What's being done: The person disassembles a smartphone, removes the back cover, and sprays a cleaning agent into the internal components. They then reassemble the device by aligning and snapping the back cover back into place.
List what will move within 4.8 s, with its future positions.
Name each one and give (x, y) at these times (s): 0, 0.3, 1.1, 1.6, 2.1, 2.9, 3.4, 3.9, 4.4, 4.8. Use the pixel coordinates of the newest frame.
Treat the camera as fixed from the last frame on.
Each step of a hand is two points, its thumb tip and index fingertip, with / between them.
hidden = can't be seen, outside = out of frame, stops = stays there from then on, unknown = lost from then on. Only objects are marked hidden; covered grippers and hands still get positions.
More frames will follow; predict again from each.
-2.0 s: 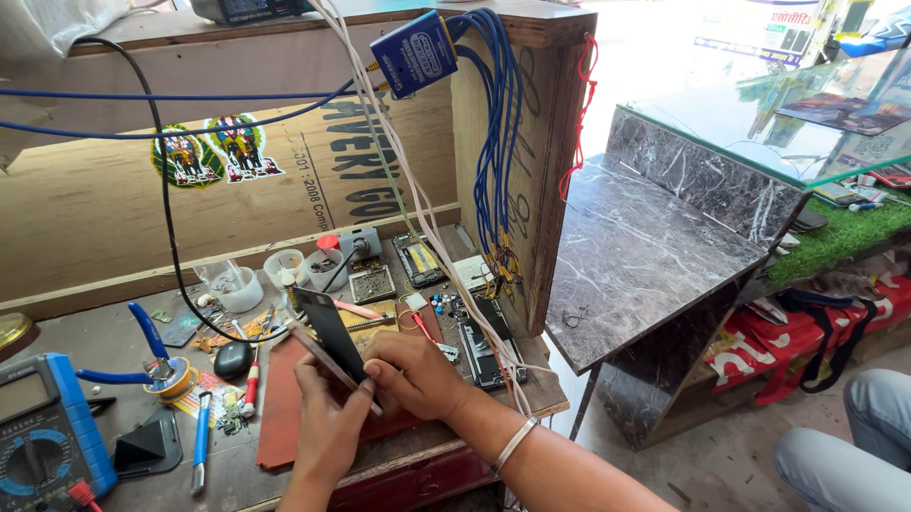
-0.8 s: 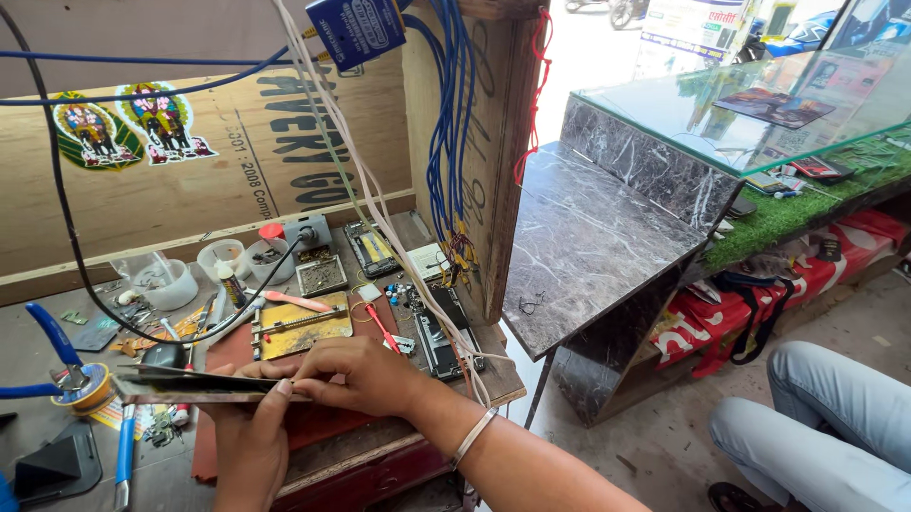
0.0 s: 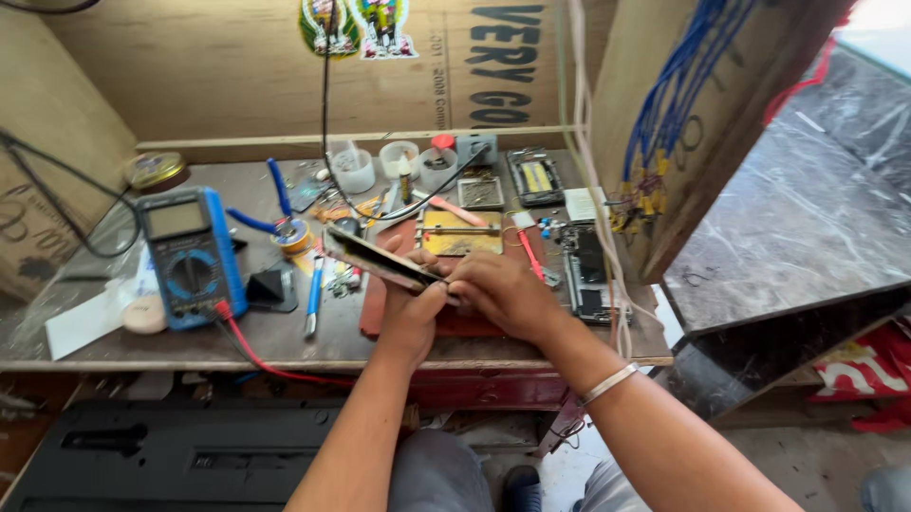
smartphone with pearl-white back cover: (387, 265) (371, 260) (370, 257) (376, 257) (358, 266) (342, 290) (342, 300) (333, 294) (345, 275) (346, 273)
left hand: (440, 287)/(402, 240) (415, 276)/(390, 236) (416, 276)/(392, 234) (420, 279)/(402, 233) (404, 287)/(387, 241) (400, 321)/(377, 263) (403, 338)/(378, 273) (400, 322)/(368, 267) (397, 311)/(378, 250) (393, 311)/(383, 249)
right hand: (458, 287)/(457, 282) (467, 259)/(462, 259) (450, 278)/(446, 270) (452, 280)/(452, 269) (437, 289)/(433, 281) (423, 338)/(422, 325) (419, 361)/(416, 335) (417, 328)/(411, 317) (418, 316)/(419, 304) (417, 311)/(421, 301)

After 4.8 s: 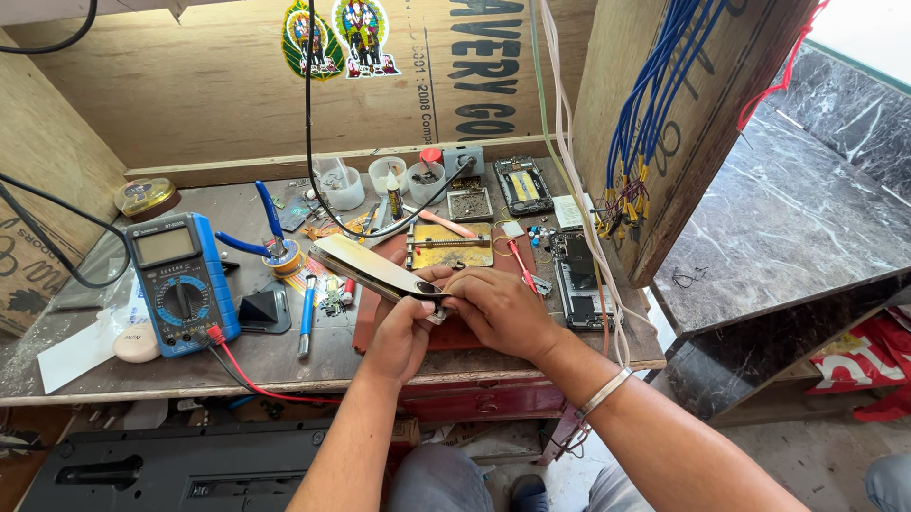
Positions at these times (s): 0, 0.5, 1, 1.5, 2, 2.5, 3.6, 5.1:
smartphone with pearl-white back cover: (376, 273) (368, 277) (382, 277) (389, 270) (382, 271) (378, 272) (391, 259) (424, 259)
left hand: (421, 308)/(406, 250) (418, 300)/(394, 253) (435, 305)/(412, 253) (443, 300)/(418, 253) (428, 301)/(422, 251) (431, 305)/(417, 250) (440, 288)/(422, 241) (480, 264)/(460, 214)
right hand: (447, 304)/(450, 295) (447, 302)/(441, 297) (457, 313)/(451, 301) (463, 304)/(462, 292) (455, 308)/(461, 298) (454, 306)/(455, 301) (463, 287)/(458, 279) unknown

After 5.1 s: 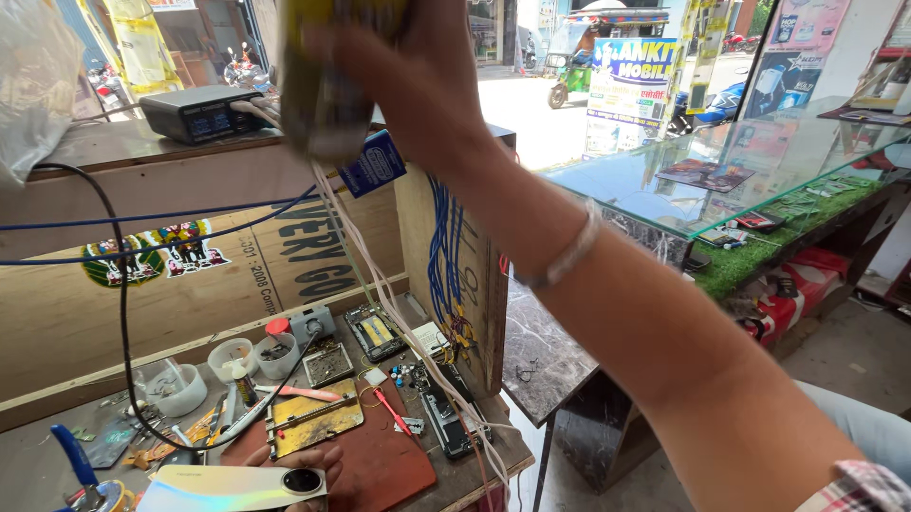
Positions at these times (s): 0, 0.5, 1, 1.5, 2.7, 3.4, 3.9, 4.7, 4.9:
smartphone with pearl-white back cover: (235, 489) (228, 490) (231, 484) (225, 493) (224, 491) (240, 480) (250, 473) (257, 472) (257, 472)
left hand: (309, 468)/(276, 412) (304, 482)/(271, 423) (301, 505)/(265, 437) (298, 505)/(258, 451) (297, 505)/(261, 451) (296, 498)/(280, 437) (310, 491)/(292, 434) (317, 489)/(296, 430) (319, 490)/(297, 430)

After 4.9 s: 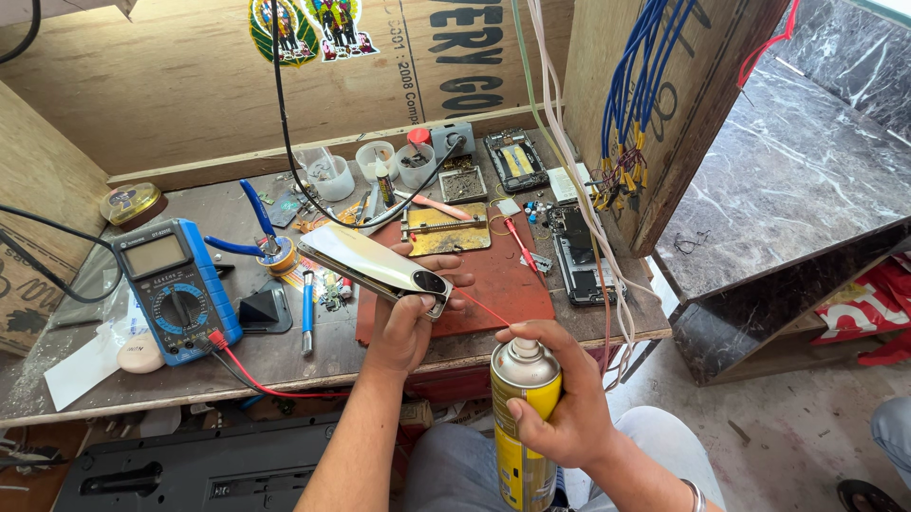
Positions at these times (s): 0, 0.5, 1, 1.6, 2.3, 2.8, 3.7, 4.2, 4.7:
smartphone with pearl-white back cover: (374, 267) (378, 268) (385, 270) (367, 265) (366, 265) (365, 263) (378, 257) (378, 255) (377, 246)
yellow spray can with red straw: (525, 422) (522, 417) (536, 433) (518, 434) (508, 426) (510, 426) outside hidden hidden
left hand: (425, 299)/(413, 241) (430, 306)/(417, 239) (440, 312)/(420, 241) (407, 289)/(406, 247) (406, 284)/(407, 247) (405, 286)/(404, 247) (424, 280)/(410, 240) stops
right hand: (513, 404)/(519, 328) (511, 396)/(517, 318) (529, 420)/(538, 339) (509, 429)/(509, 351) (498, 416)/(497, 340) (502, 416)/(502, 339) outside unknown

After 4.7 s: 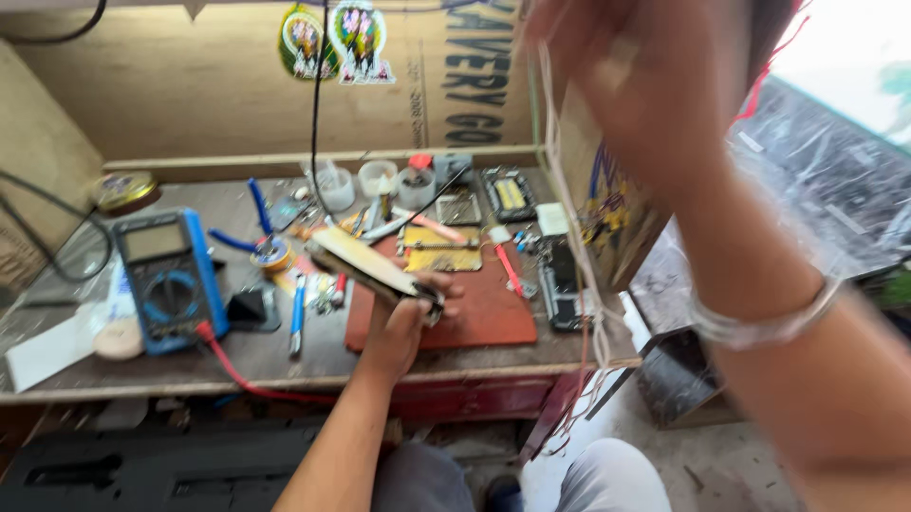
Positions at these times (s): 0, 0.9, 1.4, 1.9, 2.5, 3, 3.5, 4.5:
smartphone with pearl-white back cover: (373, 270) (380, 277) (392, 274) stops
left hand: (419, 306)/(417, 270) (426, 306)/(416, 265) (430, 305)/(423, 269) (432, 303)/(428, 270) (432, 304)/(426, 268) (433, 304)/(429, 269) (430, 303)/(424, 267) (421, 321)/(436, 254)
right hand: (497, 137)/(501, 100) (449, 309)/(448, 302) (461, 306)/(462, 305) (462, 306)/(464, 303) (462, 304)/(465, 303) (464, 304)/(467, 302) (461, 303)/(463, 303) (486, 296)/(478, 301)

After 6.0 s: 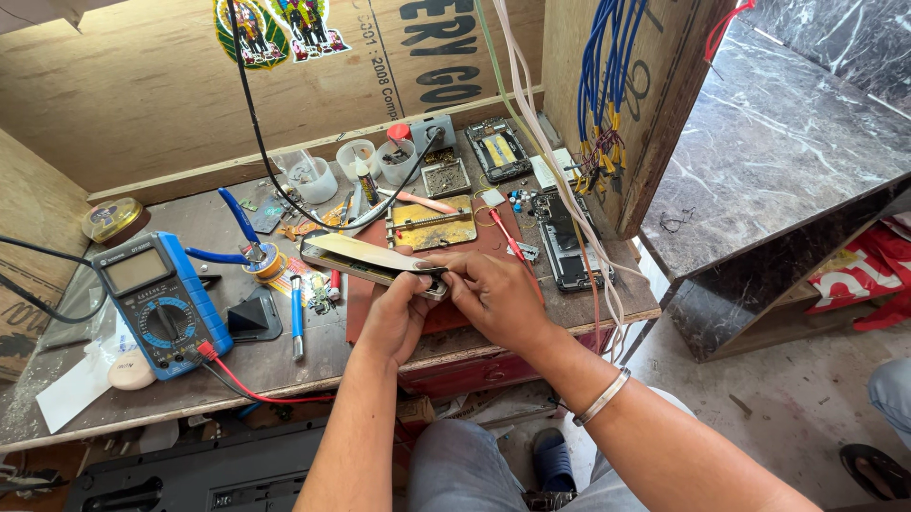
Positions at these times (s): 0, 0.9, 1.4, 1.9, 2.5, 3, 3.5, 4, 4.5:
left hand: (420, 279)/(413, 252) (420, 271)/(425, 254) (418, 271)/(427, 253) (419, 272)/(428, 253) (419, 272)/(429, 252) (421, 272)/(435, 251) stops
right hand: (448, 276)/(435, 260) (454, 268)/(446, 260) (454, 268)/(443, 259) (455, 268)/(442, 258) (455, 266)/(447, 260) (461, 264)/(449, 253) (462, 263)/(449, 253) (460, 262)/(450, 256) (464, 260)/(455, 258)

